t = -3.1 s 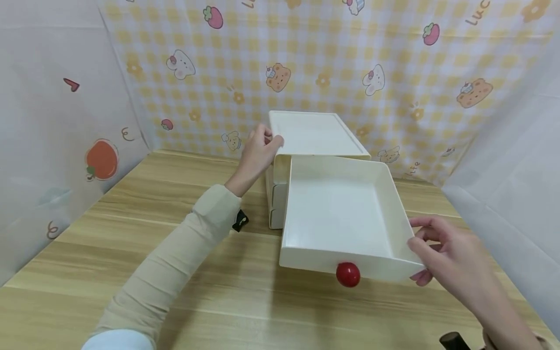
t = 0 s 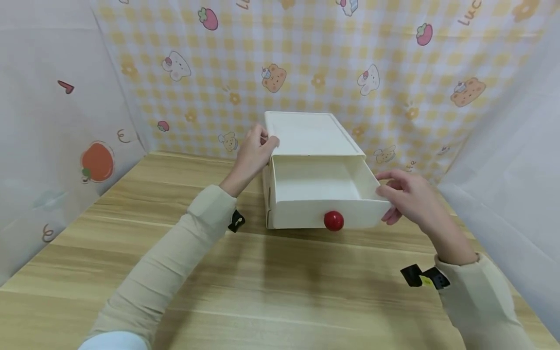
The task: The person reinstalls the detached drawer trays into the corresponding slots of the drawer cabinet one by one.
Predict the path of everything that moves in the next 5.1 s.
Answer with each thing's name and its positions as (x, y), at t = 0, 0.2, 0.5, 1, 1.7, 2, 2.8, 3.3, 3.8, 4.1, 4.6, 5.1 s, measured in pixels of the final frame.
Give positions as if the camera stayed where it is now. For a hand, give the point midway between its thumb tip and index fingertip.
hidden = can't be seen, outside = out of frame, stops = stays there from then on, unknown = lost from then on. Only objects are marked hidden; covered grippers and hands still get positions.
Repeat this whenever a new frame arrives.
white drawer tray with red knob: (326, 194) (325, 192) (325, 191) (324, 188) (322, 185) (322, 185) (321, 184) (320, 185) (320, 184) (319, 183) (316, 180) (316, 176)
right hand: (374, 183) (372, 180) (370, 177) (367, 172) (366, 168) (365, 167) (348, 168) (339, 182) (338, 181) (337, 178) (334, 171) (333, 166)

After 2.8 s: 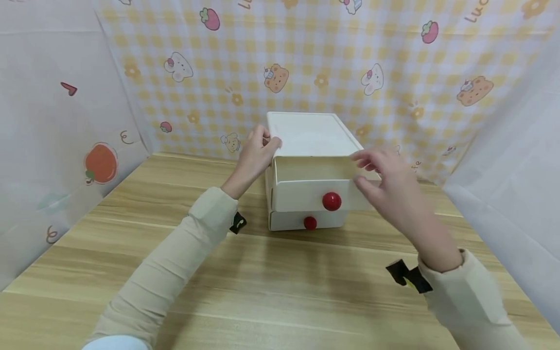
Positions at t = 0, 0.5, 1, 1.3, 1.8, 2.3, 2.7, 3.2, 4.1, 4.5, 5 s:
white drawer tray with red knob: (324, 186) (323, 186) (323, 186) (322, 184) (319, 181) (319, 177) (318, 175) (317, 172) stops
left hand: (271, 141) (271, 141) (272, 140) (271, 140) (271, 141) (271, 141) (271, 141) (271, 140) (271, 140) (275, 137) (272, 156)
right hand: (352, 169) (342, 184) (342, 183) (340, 180) (337, 173) (336, 167) (336, 164) (333, 161) (333, 159) (340, 161) (362, 164)

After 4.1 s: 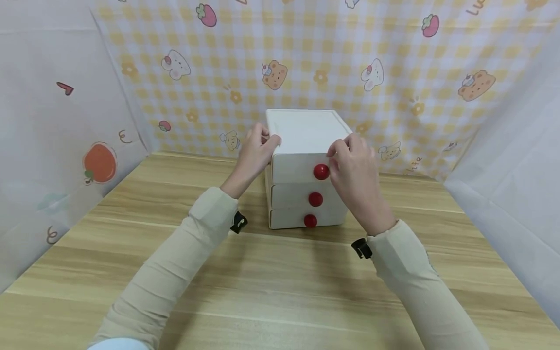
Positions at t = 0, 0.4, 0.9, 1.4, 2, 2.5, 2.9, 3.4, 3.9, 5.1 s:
white drawer tray with red knob: (317, 168) (317, 168) (319, 168) (319, 168) (319, 168) (319, 168) (318, 166) (316, 164) (314, 161) (314, 153)
white drawer cabinet: (311, 169) (311, 169) (311, 169) (313, 169) (313, 169) (313, 169) (313, 167) (312, 166) (311, 164) (311, 157)
left hand: (270, 138) (273, 135) (271, 154) (271, 171) (269, 172) (269, 172) (267, 170) (264, 168) (264, 165) (266, 156)
right hand: (332, 157) (340, 159) (361, 161) (354, 177) (355, 179) (355, 181) (354, 181) (353, 184) (351, 184) (348, 175)

